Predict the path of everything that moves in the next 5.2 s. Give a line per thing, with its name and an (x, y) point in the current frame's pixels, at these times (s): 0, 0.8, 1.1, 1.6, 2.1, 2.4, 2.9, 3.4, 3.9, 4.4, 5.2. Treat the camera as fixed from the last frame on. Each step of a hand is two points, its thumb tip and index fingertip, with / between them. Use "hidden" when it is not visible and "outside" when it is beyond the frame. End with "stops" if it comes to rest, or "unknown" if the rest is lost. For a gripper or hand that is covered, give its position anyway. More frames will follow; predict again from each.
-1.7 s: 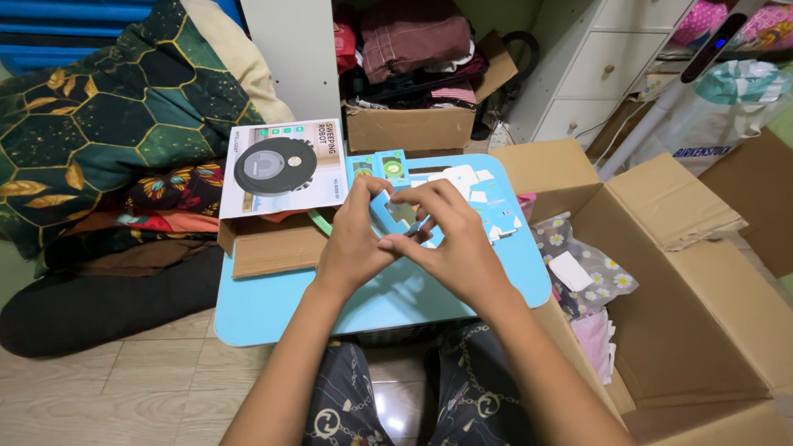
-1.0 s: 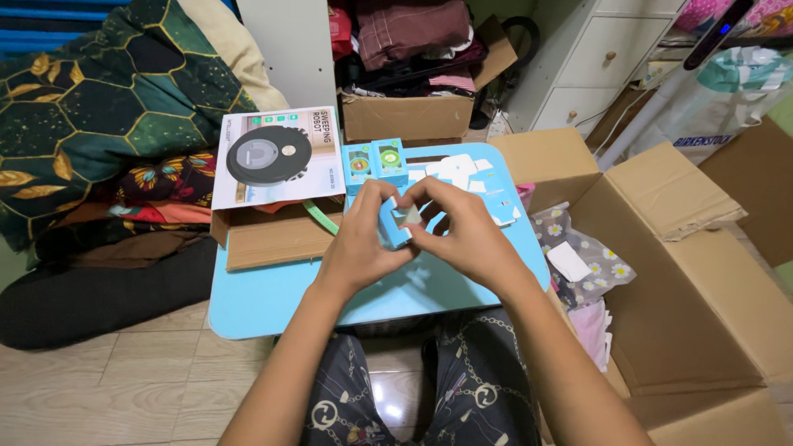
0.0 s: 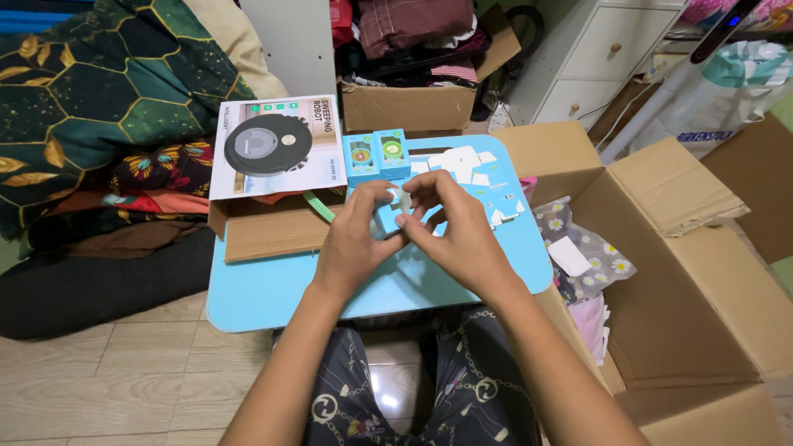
light blue cardboard box with window: (392, 212) (389, 208) (397, 205) (394, 208) (384, 196) (387, 189) (391, 193) (388, 196) (387, 199) (390, 201) (389, 218)
left hand: (409, 230)/(386, 195) (420, 229)/(384, 180) (425, 225)/(388, 174) (425, 228)/(381, 178) (413, 220)/(368, 167) (410, 215)/(385, 159) (417, 213)/(390, 179) (416, 217)/(390, 181) (414, 213)/(390, 173) (418, 217)/(389, 169) (406, 225)/(374, 187)
right hand: (398, 219)/(408, 190) (395, 229)/(401, 205) (418, 208)/(431, 178) (401, 223)/(398, 187) (406, 241)/(414, 206) (408, 214)/(417, 200) (409, 215)/(422, 194) (408, 208)/(413, 192) (404, 213)/(404, 185) (404, 207)/(415, 172) (404, 207)/(407, 181)

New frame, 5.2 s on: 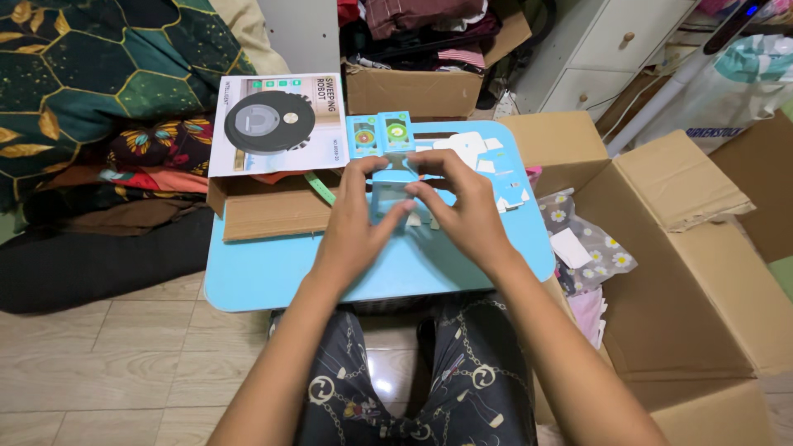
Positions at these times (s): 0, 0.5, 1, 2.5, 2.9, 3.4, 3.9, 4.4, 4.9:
light blue cardboard box with window: (393, 196) (389, 205) (392, 208) (387, 213) (383, 209) (386, 166) (389, 151) (391, 149) (384, 162)
left hand: (410, 204)/(379, 164) (395, 201)/(380, 171) (391, 197)/(377, 164) (413, 229)/(415, 188) (413, 214)/(409, 174) (412, 186)/(415, 148) (418, 159)/(418, 123) (411, 177)/(413, 131) (409, 183)/(404, 139)
right hand: (409, 184)/(412, 158) (410, 194)/(405, 172) (415, 188)/(412, 162) (410, 213)/(392, 180) (405, 197)/(380, 170) (408, 166)/(392, 119) (408, 138)/(420, 96) (406, 161)/(406, 110) (407, 172)/(392, 145)

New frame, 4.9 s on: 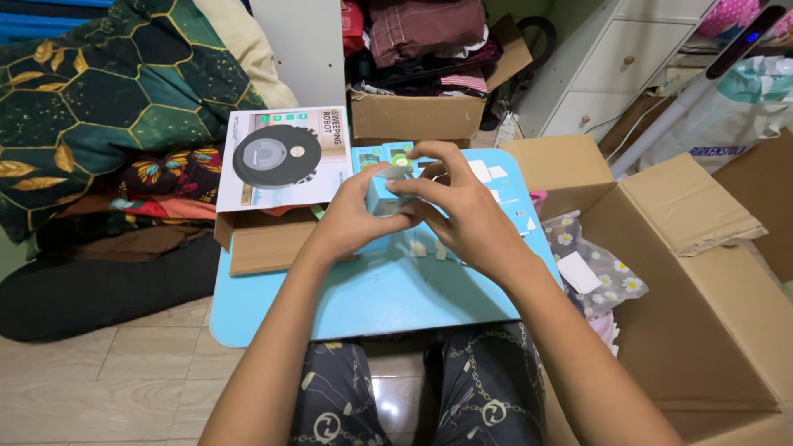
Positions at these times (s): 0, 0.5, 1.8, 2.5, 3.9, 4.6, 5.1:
light blue cardboard box with window: (388, 202) (370, 218) (380, 230) (380, 242) (387, 246) (399, 245) (405, 249)
left hand: (413, 222)/(407, 178) (402, 232)/(397, 190) (407, 248)/(403, 203) (408, 263)/(402, 223) (406, 278)/(412, 209) (414, 285)/(429, 219) (422, 291)/(435, 230)
right hand: (410, 213)/(394, 188) (399, 225)/(380, 197) (403, 238)/(408, 197) (406, 249)/(406, 223) (408, 256)/(391, 225) (420, 259)/(414, 233) (428, 261)/(422, 243)

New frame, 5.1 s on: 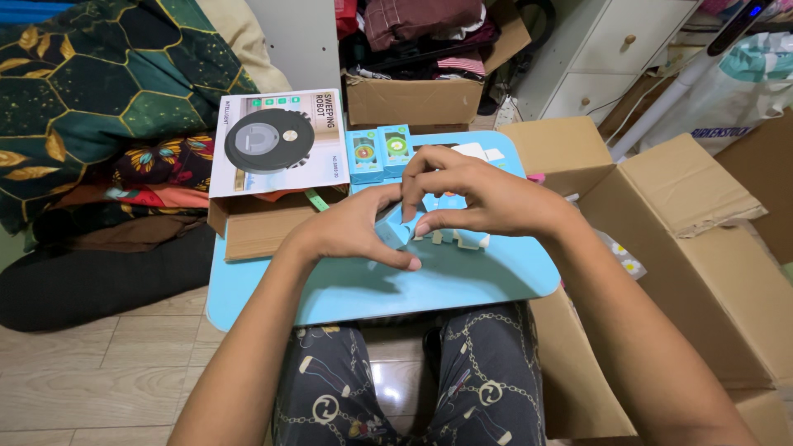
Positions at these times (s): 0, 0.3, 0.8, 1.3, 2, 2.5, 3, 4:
light blue cardboard box with window: (396, 228) (400, 228) (402, 229) (401, 224) (398, 216) (397, 198) (402, 164) (397, 187)
left hand: (414, 270)/(427, 209) (416, 273)/(434, 200) (415, 274)/(430, 203) (417, 271)/(428, 185) (417, 262)/(425, 197) (422, 243)/(399, 177) (392, 183)/(336, 137) (413, 233)/(423, 173)
right hand: (419, 239)/(413, 221) (424, 237)/(420, 221) (426, 237)/(416, 223) (421, 234)/(396, 190) (417, 218)/(412, 191) (413, 195)/(423, 166) (434, 195)/(458, 127) (439, 193)/(421, 153)

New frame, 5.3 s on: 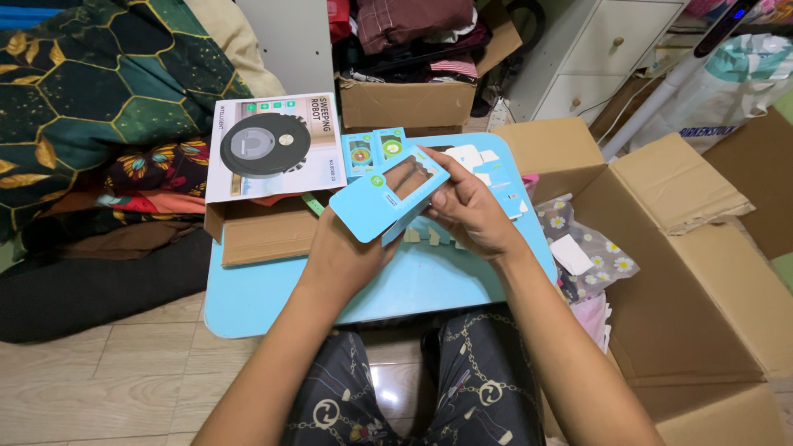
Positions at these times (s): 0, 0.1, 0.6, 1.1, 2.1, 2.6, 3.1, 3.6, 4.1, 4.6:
light blue cardboard box with window: (394, 195) (393, 195) (386, 197) (379, 193) (387, 174) (382, 167) (380, 172) (380, 172) (378, 171) (398, 185)
left hand: (407, 221)/(426, 178) (405, 220)/(425, 178) (408, 232)/(417, 182) (376, 209)/(402, 200) (361, 183)/(371, 168) (354, 174)/(381, 162) (364, 182)/(382, 170) (351, 176)/(383, 173) (358, 188)/(380, 182) (403, 217)/(376, 179)
right hand: (436, 195)/(417, 151) (438, 197)/(423, 148) (428, 202)/(419, 156) (404, 218)/(411, 170) (395, 194)/(425, 160) (393, 202)/(397, 175) (396, 197)/(403, 179) (401, 202)/(408, 185) (401, 206)/(421, 173) (429, 193)/(410, 183)

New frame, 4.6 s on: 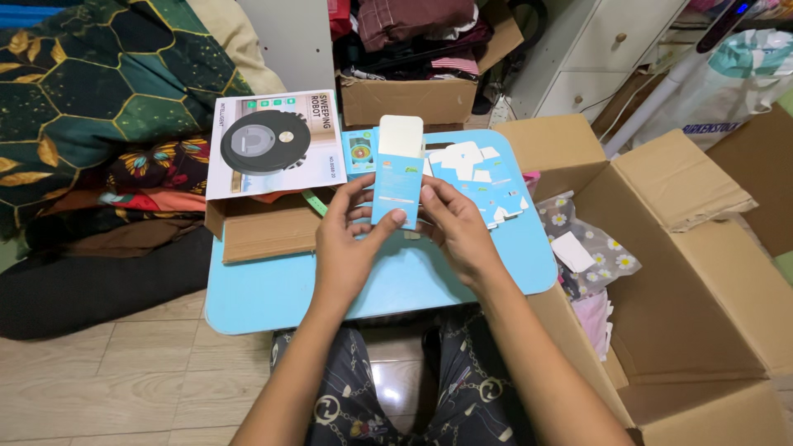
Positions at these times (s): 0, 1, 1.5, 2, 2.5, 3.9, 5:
light blue cardboard box with window: (398, 183) (375, 177) (385, 177) (384, 188) (375, 193) (381, 201) (370, 184)
left hand: (403, 216)/(375, 177) (358, 191)/(364, 183) (361, 201)/(362, 183) (367, 207)/(365, 188) (345, 201)/(362, 184) (376, 227)/(365, 210) (399, 213)/(396, 194)
right hand: (428, 191)/(410, 181) (412, 199)/(401, 177) (407, 200)/(404, 183) (406, 208)/(406, 192) (399, 228)/(410, 173) (387, 227)/(402, 198) (478, 198)/(507, 177)

